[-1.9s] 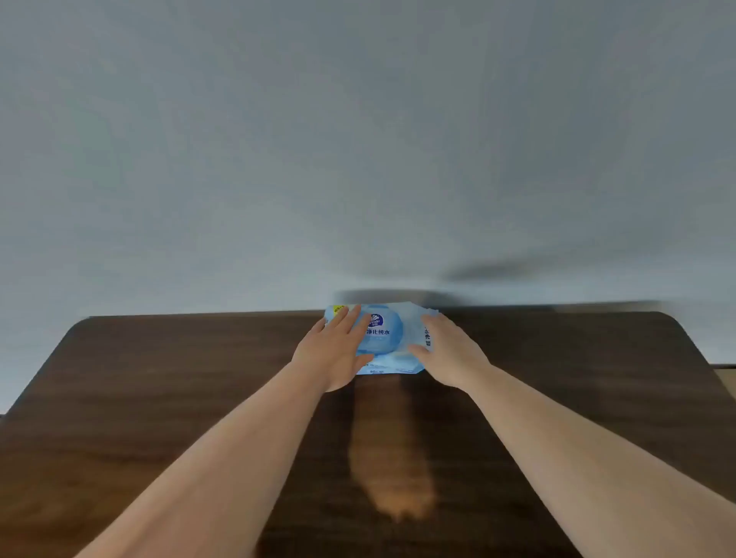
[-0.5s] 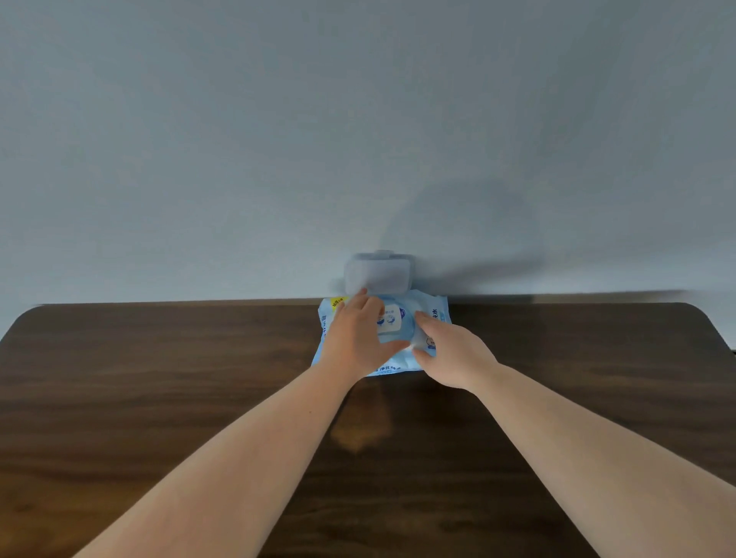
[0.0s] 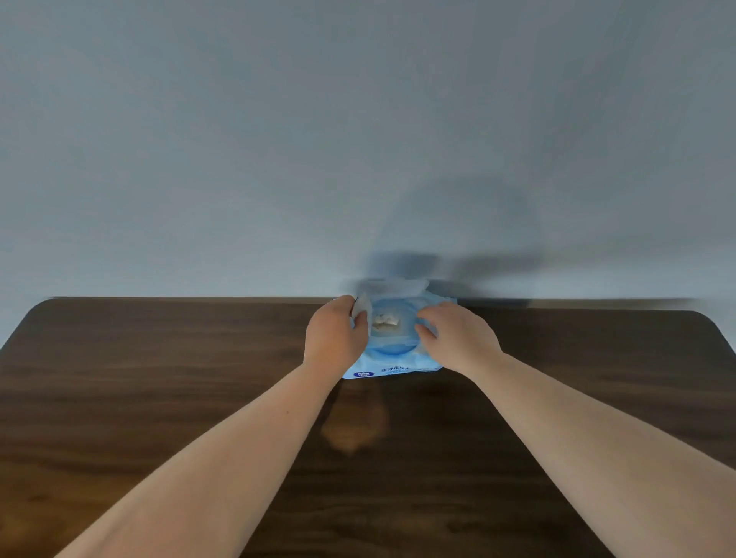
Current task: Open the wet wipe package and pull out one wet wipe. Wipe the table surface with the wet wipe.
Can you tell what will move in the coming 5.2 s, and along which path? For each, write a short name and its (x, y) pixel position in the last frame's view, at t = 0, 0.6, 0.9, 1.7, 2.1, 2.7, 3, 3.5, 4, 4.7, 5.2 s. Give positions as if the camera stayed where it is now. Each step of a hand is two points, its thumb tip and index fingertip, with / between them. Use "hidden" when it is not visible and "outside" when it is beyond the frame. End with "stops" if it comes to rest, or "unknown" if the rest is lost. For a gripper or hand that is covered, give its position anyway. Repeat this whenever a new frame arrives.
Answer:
white wet wipe: (386, 321) (385, 319) (403, 307) (341, 348) (196, 395) (111, 482) (57, 457) (4, 447) (278, 422) (678, 490) (648, 464)
left hand: (359, 309)/(352, 321) (355, 311)/(349, 318) (363, 319)/(352, 303) (285, 336)/(307, 326) (163, 404)/(184, 388) (50, 502)/(17, 464) (5, 549)/outside (2, 546)/outside (151, 494)/(128, 438) (432, 467)/(407, 402) (452, 465)/(427, 402)
right hand: (421, 321)/(419, 316) (400, 310)/(401, 313) (436, 286)/(432, 290) (379, 345)/(363, 322) (253, 386)/(249, 380) (90, 504)/(116, 439) (30, 479)/(40, 429) outside (256, 422)/(273, 379) (639, 461)/(670, 439) (615, 438)/(643, 419)

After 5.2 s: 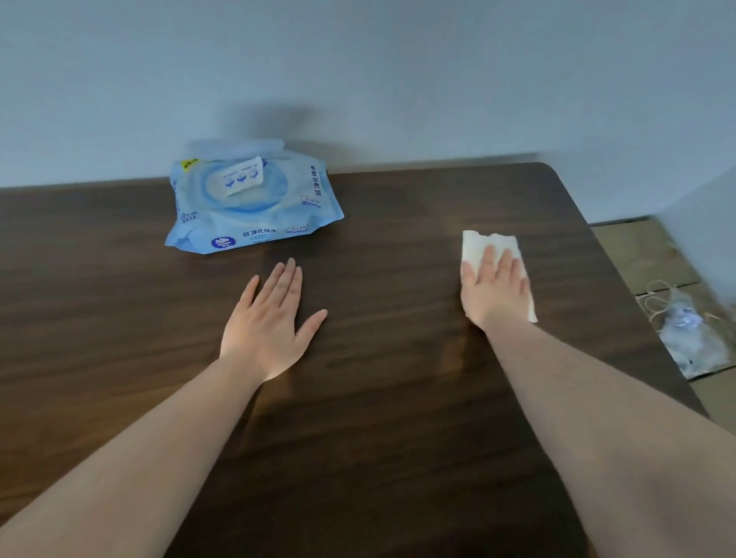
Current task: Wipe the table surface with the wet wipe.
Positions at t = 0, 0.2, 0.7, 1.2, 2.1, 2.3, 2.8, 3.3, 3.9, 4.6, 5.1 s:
white wet wipe: (497, 276) (343, 272) outside outside (557, 301) (556, 311) (266, 378) outside outside (538, 366) (528, 353)
left hand: (324, 306)/(297, 258) (239, 340)/(203, 291) outside outside (303, 351)/(265, 297) (305, 353)/(264, 297) (54, 510)/(6, 435) outside outside (376, 436)/(354, 358) (389, 433)/(358, 354)
right hand: (472, 264)/(496, 247) (309, 272)/(329, 238) outside outside (530, 287)/(553, 269) (529, 297)/(556, 282) (226, 391)/(254, 337) outside outside (508, 353)/(536, 328) (497, 341)/(524, 316)

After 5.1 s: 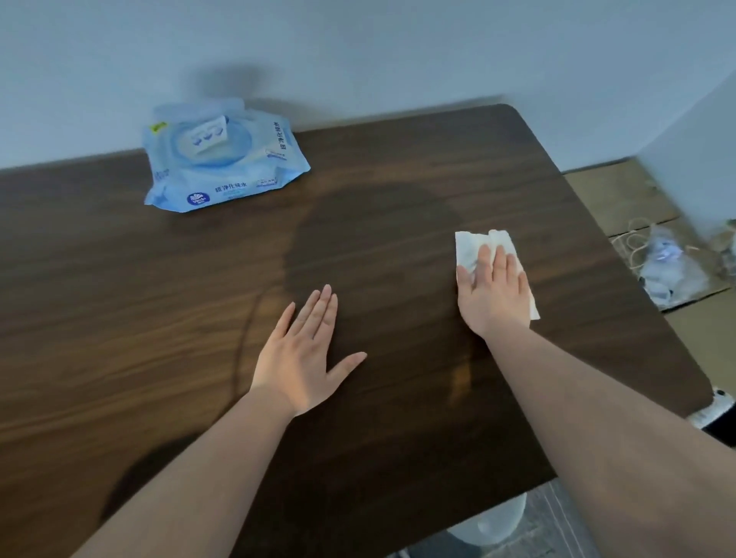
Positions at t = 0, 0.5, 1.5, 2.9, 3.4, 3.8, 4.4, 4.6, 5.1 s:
white wet wipe: (495, 276) (87, 352) outside (487, 318) outside outside (168, 402) (368, 357) (607, 355)
left hand: (364, 346)/(332, 283) outside outside (401, 408)/(364, 335) outside outside outside (157, 524)/(99, 445) (424, 417)/(378, 345)
right hand: (464, 267)/(490, 244) (37, 383)/(59, 327) outside (458, 317)/(480, 281) outside outside (126, 429)/(140, 367) (333, 367)/(351, 318) (577, 343)/(602, 317)

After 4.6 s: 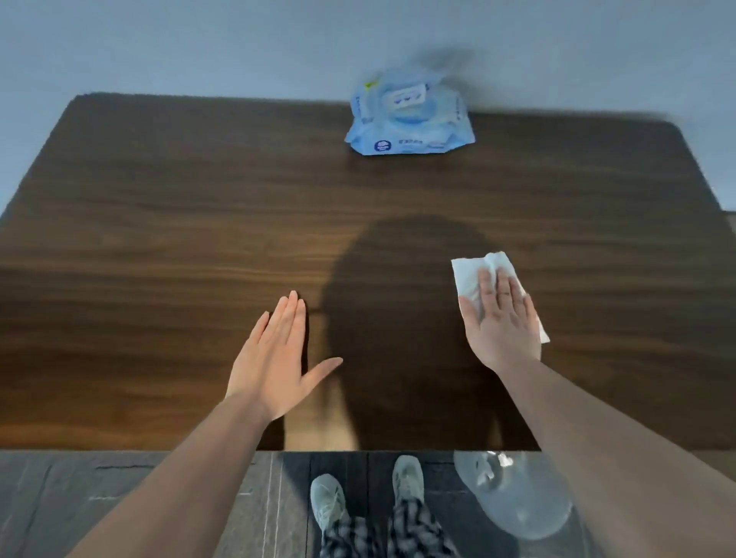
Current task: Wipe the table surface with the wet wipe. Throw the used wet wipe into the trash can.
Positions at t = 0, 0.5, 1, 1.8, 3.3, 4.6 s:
white wet wipe: (498, 299) (730, 369) (553, 328) (83, 352) (733, 414) (591, 478)
left hand: (340, 352)/(301, 294) (542, 356)/(507, 294) (453, 335)/(417, 279) (111, 431)/(30, 382) (683, 399)/(676, 333) outside
right hand: (467, 298)/(489, 266) (699, 349)/(732, 335) (519, 327)/(541, 296) (41, 382)/(52, 333) (705, 409)/(735, 394) (585, 483)/(579, 487)

